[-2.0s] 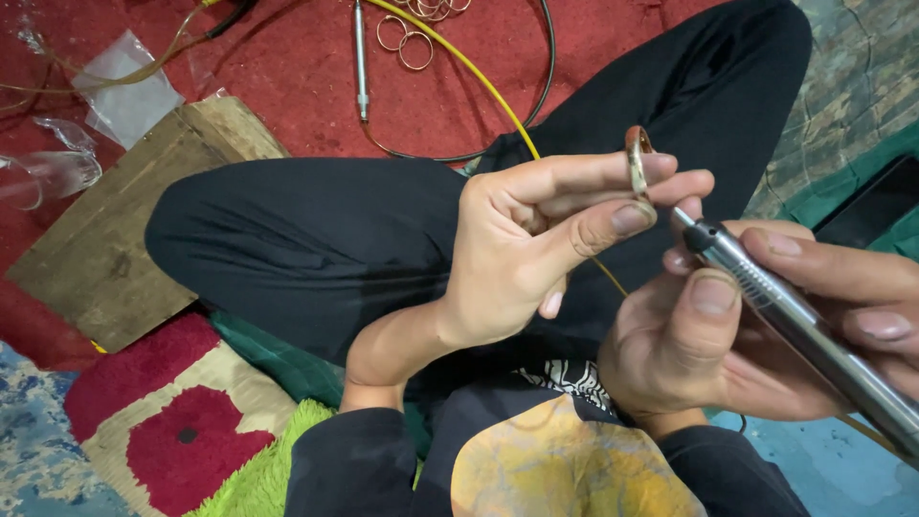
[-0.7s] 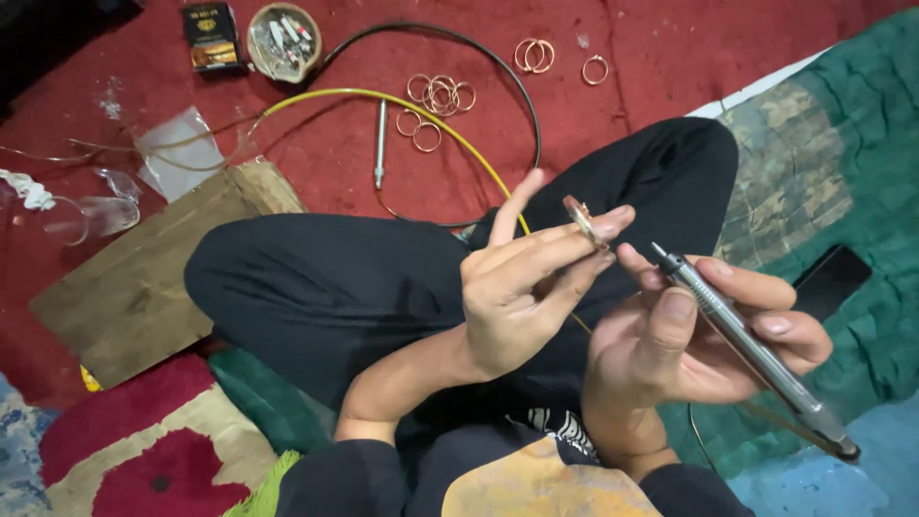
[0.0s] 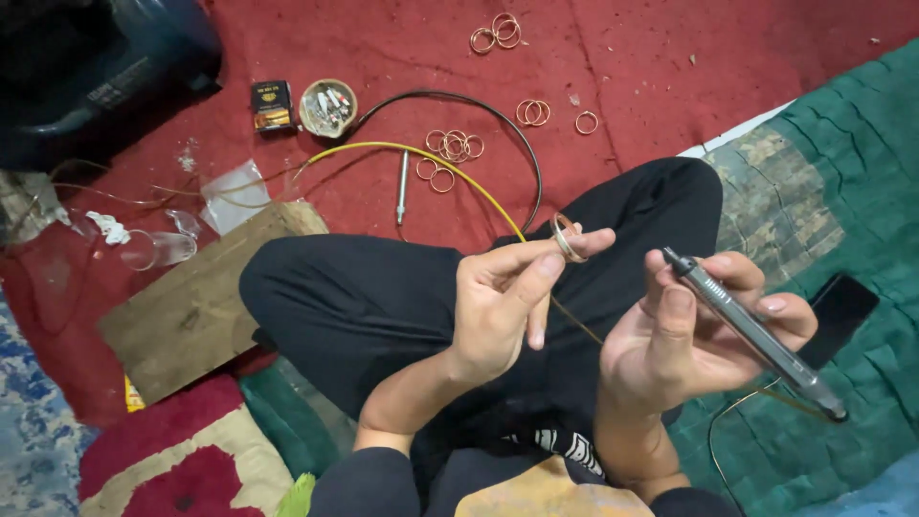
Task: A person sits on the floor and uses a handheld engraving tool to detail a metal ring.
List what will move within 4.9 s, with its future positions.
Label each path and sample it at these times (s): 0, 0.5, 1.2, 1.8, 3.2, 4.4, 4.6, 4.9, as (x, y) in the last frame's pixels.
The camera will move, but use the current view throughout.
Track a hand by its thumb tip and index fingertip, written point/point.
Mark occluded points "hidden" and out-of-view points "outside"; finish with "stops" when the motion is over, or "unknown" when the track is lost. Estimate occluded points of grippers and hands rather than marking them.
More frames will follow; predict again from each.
gold metal ring: (566, 238) (559, 251) (523, 220) (519, 215) (514, 214) (602, 278) (641, 263) (633, 275)
silver handheld engraving tool: (752, 333) (722, 385) (615, 312) (610, 316) (603, 315) (726, 317) (723, 339) (726, 357)
left hand: (557, 257)/(588, 229) (562, 277)/(579, 251) (540, 249)/(544, 240) (538, 243)/(541, 229) (519, 243)/(536, 221) (581, 278)/(576, 257) (573, 269)/(573, 265) (617, 301)/(618, 274)
right hand: (680, 280)/(767, 305) (617, 315)/(739, 340) (556, 280)/(640, 287) (553, 279)/(644, 290) (548, 268)/(627, 282) (714, 312)/(752, 312) (705, 288)/(756, 338) (762, 362)/(725, 310)

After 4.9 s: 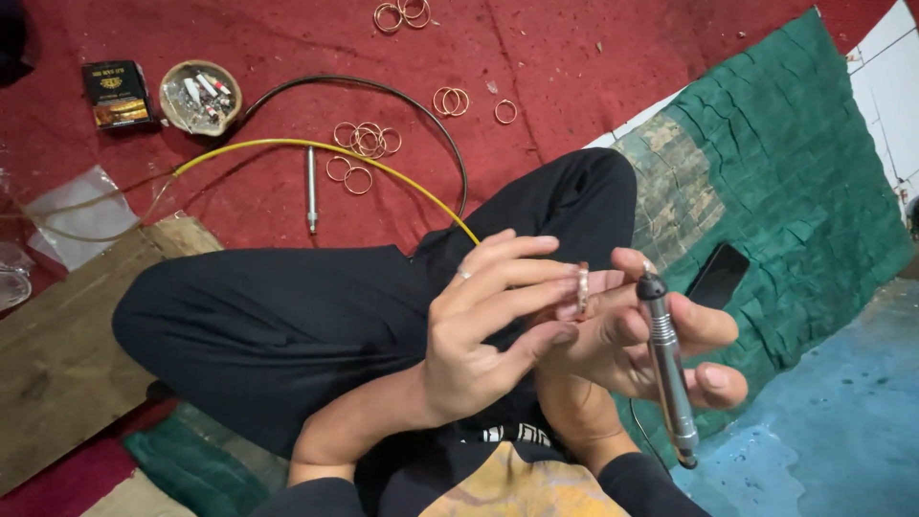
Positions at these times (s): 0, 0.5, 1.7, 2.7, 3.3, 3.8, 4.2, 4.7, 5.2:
gold metal ring: (582, 290) (519, 267) (493, 258) (493, 253) stops
silver handheld engraving tool: (668, 368) (675, 319) (589, 389) (586, 382) (590, 377) (603, 369) (599, 373) (597, 365) (594, 363)
left hand: (572, 324)/(572, 296) (536, 306)/(539, 279) (514, 293)/(515, 264) (510, 289)/(517, 261) (516, 286)/(524, 264) (521, 287)/(525, 266) (518, 288)/(524, 257) (524, 285)/(524, 253) (515, 279)/(524, 254)
right hand: (695, 367)/(670, 325) (648, 276)/(685, 292) (524, 339)/(618, 374) (522, 329)/(614, 364) (528, 326)/(615, 356) (538, 318)/(628, 352) (529, 329)/(627, 353) (529, 321)/(621, 349) (529, 319)/(620, 345)

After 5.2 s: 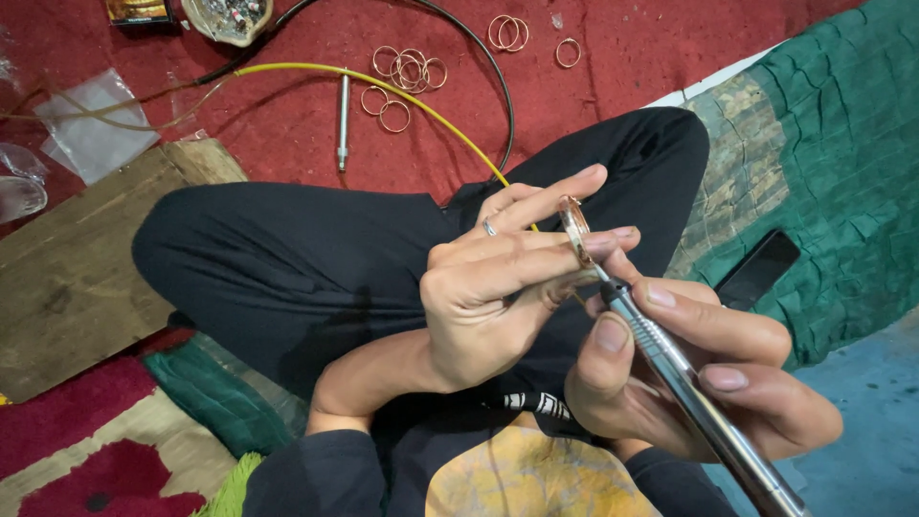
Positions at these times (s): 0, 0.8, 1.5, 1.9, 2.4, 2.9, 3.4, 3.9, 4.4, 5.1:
gold metal ring: (576, 233) (561, 240) (557, 243) (556, 246) (555, 248) (558, 248) (560, 247) (560, 242) (563, 241) (570, 234)
silver handheld engraving tool: (694, 396) (682, 396) (673, 399) (675, 399) (673, 399) (679, 401) (677, 401) (676, 398) (675, 396) (692, 395)
left hand: (592, 272)/(610, 246) (585, 269)/(603, 256) (583, 269)/(599, 260) (585, 265)/(604, 248) (579, 266)/(602, 254) (585, 266)/(592, 263) (587, 260)/(591, 262) (594, 260)/(595, 249) (591, 263)/(593, 246) (600, 272)/(602, 252)
right hand: (613, 329)/(727, 378) (602, 329)/(725, 381) (595, 330)/(718, 386) (595, 336)/(721, 387) (598, 332)/(722, 382) (602, 322)/(728, 383) (602, 315)/(726, 380) (600, 316)/(723, 374) (601, 317)/(722, 374) (621, 324)/(729, 371)

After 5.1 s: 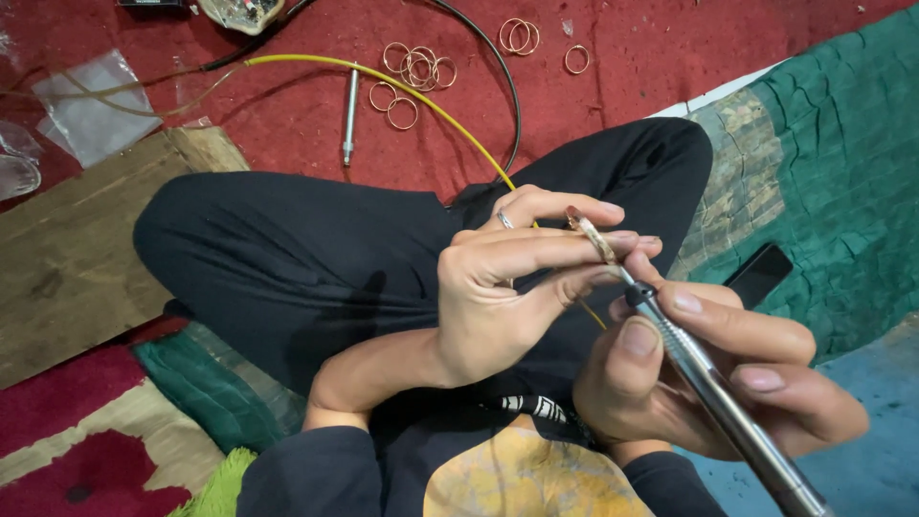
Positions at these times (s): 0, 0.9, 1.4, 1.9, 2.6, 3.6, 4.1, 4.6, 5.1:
gold metal ring: (592, 236) (585, 237) (585, 234) (587, 231) (600, 222) stops
silver handheld engraving tool: (715, 398) (712, 395) (701, 389) (703, 383) stops
left hand: (620, 275)/(624, 255) (618, 265)/(616, 257) (616, 262)/(614, 252) (615, 260)/(618, 255) (604, 253)/(629, 243) (606, 254)/(635, 237) (610, 255)/(633, 238) (611, 255)/(632, 237) (610, 255)/(632, 230)
right hand: (646, 326)/(751, 375) (640, 321)/(746, 367) (631, 313)/(741, 366) (633, 311)/(743, 359) (631, 311)/(743, 361) (637, 301)/(743, 355) stops

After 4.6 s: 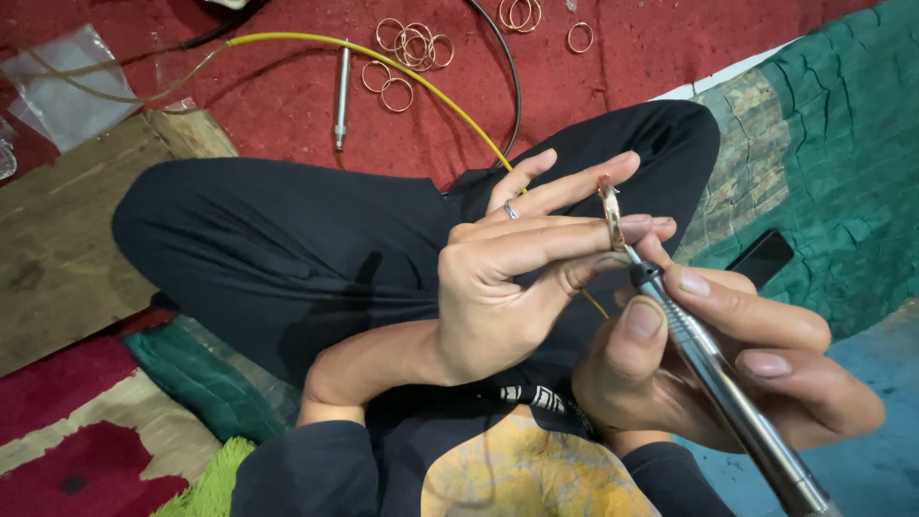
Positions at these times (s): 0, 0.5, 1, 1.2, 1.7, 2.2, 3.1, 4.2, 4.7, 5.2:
gold metal ring: (610, 214) (610, 212) (610, 214) (606, 214) (593, 223) (590, 224) (597, 222) stops
silver handheld engraving tool: (725, 386) (721, 388) (724, 385) (722, 384) (707, 385) (703, 385) (717, 387) (694, 389) (702, 393) (708, 390)
left hand: (620, 252)/(644, 233) (619, 251)/(645, 225) (621, 251)/(645, 232) (626, 250)/(640, 233) (617, 249)/(629, 238) (615, 251)/(621, 237) (626, 255)/(624, 241) (621, 251)/(631, 229) (621, 249)/(630, 240) (630, 253)/(639, 240)
right hand: (652, 304)/(767, 358) (648, 308)/(762, 363) (654, 306)/(762, 359) (653, 304)/(767, 358) (645, 312)/(757, 364) (643, 307)/(755, 364) (649, 310)/(762, 369) (640, 308)/(745, 370) (643, 314)/(753, 374) (650, 310)/(762, 371)

